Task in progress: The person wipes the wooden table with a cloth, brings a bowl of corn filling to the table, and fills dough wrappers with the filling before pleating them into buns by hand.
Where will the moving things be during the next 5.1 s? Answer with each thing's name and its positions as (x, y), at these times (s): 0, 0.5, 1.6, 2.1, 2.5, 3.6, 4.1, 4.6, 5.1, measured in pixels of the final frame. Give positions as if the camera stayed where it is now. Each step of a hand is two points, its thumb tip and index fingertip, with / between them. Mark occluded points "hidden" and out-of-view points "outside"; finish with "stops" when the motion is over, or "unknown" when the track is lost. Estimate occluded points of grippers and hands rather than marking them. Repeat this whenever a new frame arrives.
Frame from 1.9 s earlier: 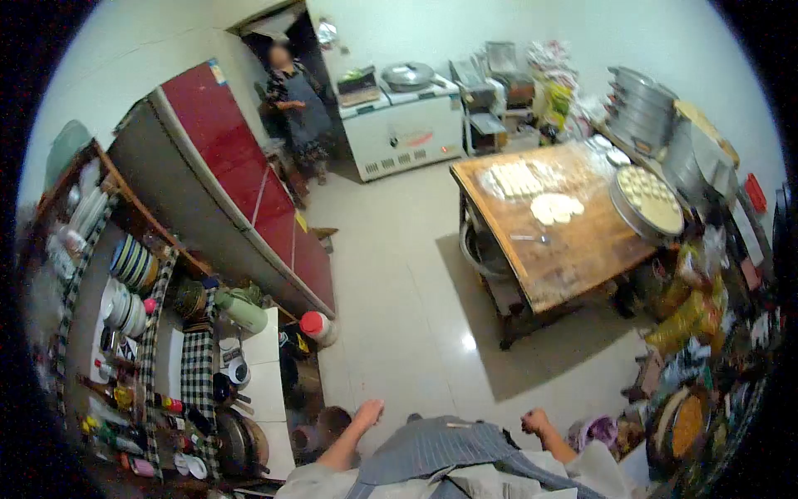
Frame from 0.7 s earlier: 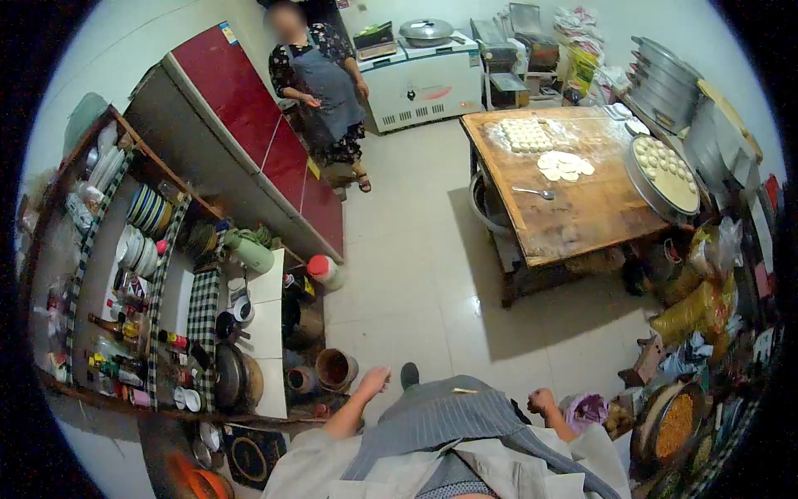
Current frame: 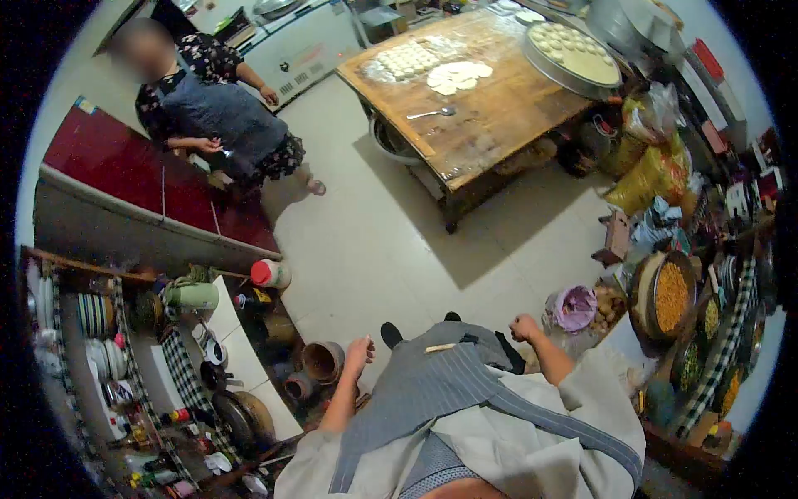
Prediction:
white wiping cloth: (630, 373) (630, 373) (627, 352) (589, 302) (515, 157) (477, 104) (481, 102) (458, 101) (449, 110)
left hand: (367, 337)/(373, 345) (373, 314)/(376, 325) (386, 358)/(378, 365) (402, 348)/(398, 359) (364, 335)/(364, 345) (434, 359)/(438, 366) (455, 367)/(464, 371) (466, 377)/(475, 382) (474, 382)/(483, 388)
right hand: (510, 326)/(513, 331) (514, 337)/(517, 337) (595, 367)/(604, 370) (566, 320)/(572, 321) (515, 167)/(526, 170) (471, 122)/(478, 123) (472, 122)/(478, 119) (449, 132)/(444, 127) (430, 154)/(422, 155)

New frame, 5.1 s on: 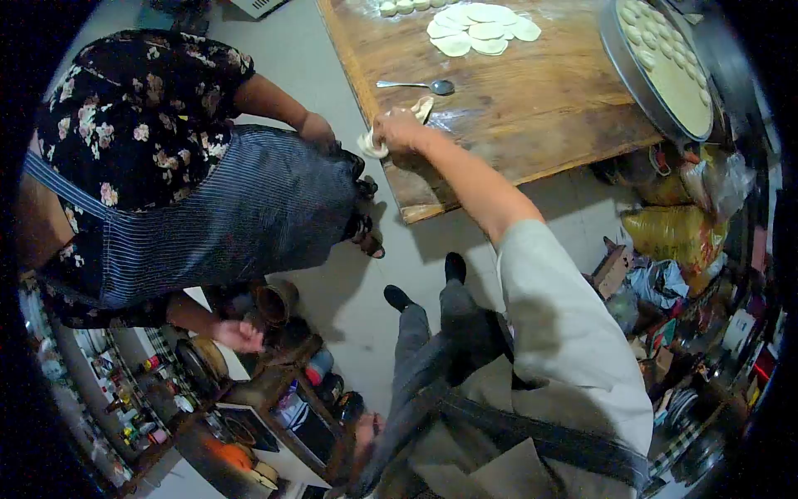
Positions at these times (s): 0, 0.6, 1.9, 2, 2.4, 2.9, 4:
white wiping cloth: (384, 136) (472, 152) (479, 191) (525, 226) (524, 361) (535, 412) (532, 417)
left hand: (370, 411)/(377, 418) (354, 402)/(360, 407) (319, 389)/(324, 387) (309, 379)/(313, 378) (254, 262)/(256, 254) (274, 296)/(283, 291) (243, 354)/(246, 360)
right hand: (389, 145)/(377, 143) (479, 160)/(475, 157) (497, 208)/(487, 201) (543, 249)/(541, 231) (526, 390)/(536, 381) (507, 427)/(510, 421) (373, 385)/(378, 384)

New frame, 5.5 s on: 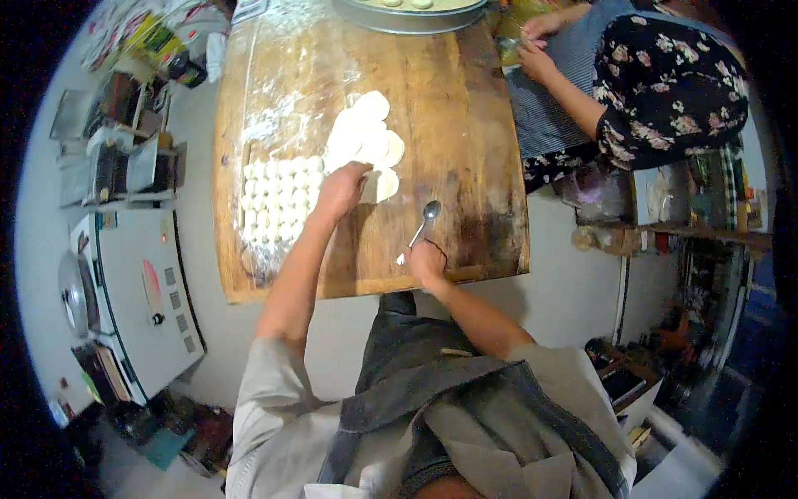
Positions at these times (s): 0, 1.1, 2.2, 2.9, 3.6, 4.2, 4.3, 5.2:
metal spoon: (424, 223) (463, 266) (708, 244) (698, 178) (710, 162) (718, 168) (721, 169) (712, 182)
round dough wrapper: (365, 186) (372, 181) (634, 239) (657, 211) stops
left hand: (362, 179)/(368, 168) (373, 176)/(380, 169) (638, 233)/(632, 232) (659, 205)/(654, 203) (657, 202)/(650, 200) (656, 203)/(649, 200) (660, 203)/(652, 200) (652, 204)/(649, 201)
right hand: (404, 249)/(417, 256) (460, 288)/(455, 288) (699, 245)/(690, 249) (693, 184)/(688, 187) (708, 170)/(701, 172) (716, 172)/(710, 174) (720, 175)/(714, 177) (709, 186)/(701, 187)

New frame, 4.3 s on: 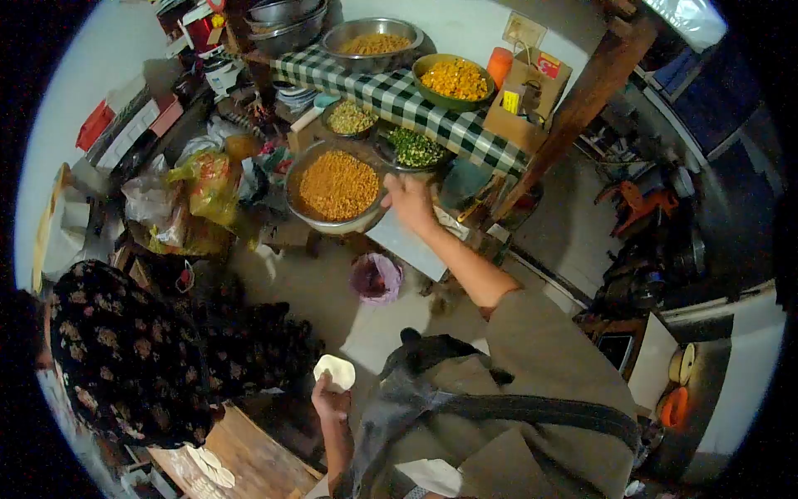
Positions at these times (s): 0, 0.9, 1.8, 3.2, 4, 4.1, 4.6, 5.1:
metal spoon: (387, 158) (410, 183) (490, 77) (322, 409) (275, 452) (270, 458) (267, 490) (271, 490)
round dough wrapper: (334, 372) (336, 375) (330, 376) (291, 483) outside outside outside outside
green bowl of corn filling: (454, 81) (454, 81) (453, 80) (315, 417) (274, 457) (265, 456) (255, 448) (255, 448)
left hand: (324, 376)/(328, 366) (324, 379)/(329, 368) (319, 381)/(325, 370) (281, 486)/(285, 475) outside outside outside/(232, 497) outside
right hand: (389, 176)/(389, 189) (406, 201)/(406, 213) (464, 95)/(460, 103) (332, 432)/(335, 427) (286, 472)/(289, 459) (275, 473)/(279, 460) outside/(276, 497) outside

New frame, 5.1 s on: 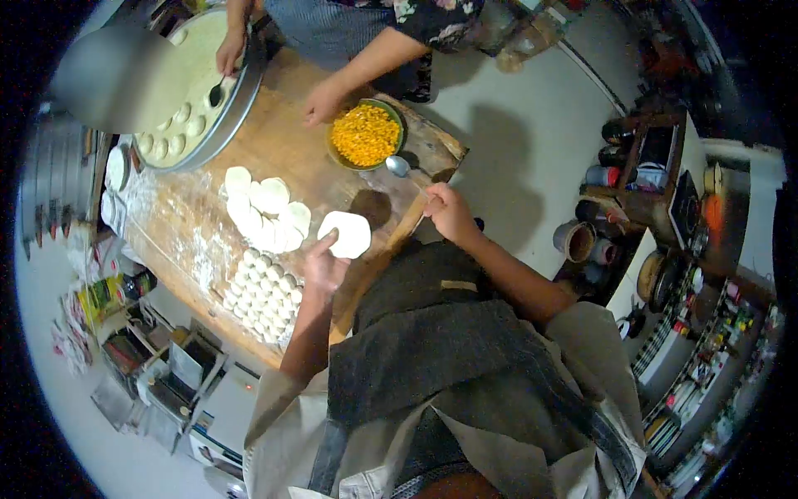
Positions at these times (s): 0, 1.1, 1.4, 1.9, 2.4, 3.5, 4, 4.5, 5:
metal spoon: (407, 172) (387, 150) (371, 147) (392, 131) (387, 144) (358, 149) (357, 153) (368, 153) hidden
round dough wrapper: (344, 235) (345, 171) (359, 156) (347, 168) (347, 168) (336, 160) (337, 165) (334, 171) (346, 184)
left hand: (333, 230)/(341, 219) (337, 163)/(342, 165) (336, 146)/(351, 144) (332, 161)/(341, 150) (334, 162)/(344, 156) (320, 154)/(330, 143) (327, 158)/(332, 146) (327, 166)/(328, 152) (345, 184)/(345, 169)
right hand: (430, 198)/(427, 192) (402, 157)/(397, 157) (401, 164)/(395, 156) (417, 149)/(410, 139) (403, 152)/(397, 150) (391, 162)/(384, 156) (390, 173)/(378, 160) (386, 166)/(387, 165) (365, 176)/(370, 179)

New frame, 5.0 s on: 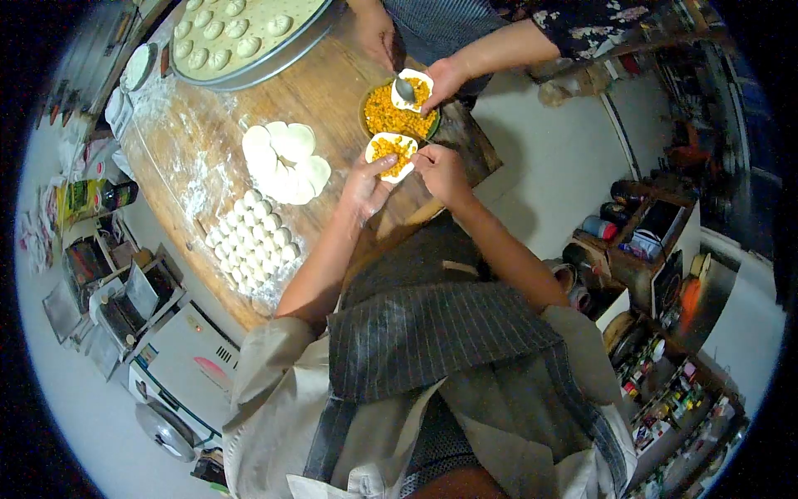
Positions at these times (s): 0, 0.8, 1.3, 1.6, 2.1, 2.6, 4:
round dough wrapper: (391, 156) (396, 177) (401, 186) (402, 191) (401, 196) (397, 173) (398, 179)
left hand: (393, 156)/(396, 141) (403, 178)/(405, 162) (411, 185)/(413, 166) (410, 183)/(417, 168) (409, 178)/(418, 167) (386, 152)/(402, 157) (401, 169)/(411, 159)
right hand: (413, 155)/(415, 160) (417, 172)/(418, 172) (418, 176)/(422, 177) (422, 176)/(426, 175) (416, 183)/(415, 177) (420, 171)/(424, 167) (413, 172)/(414, 167)

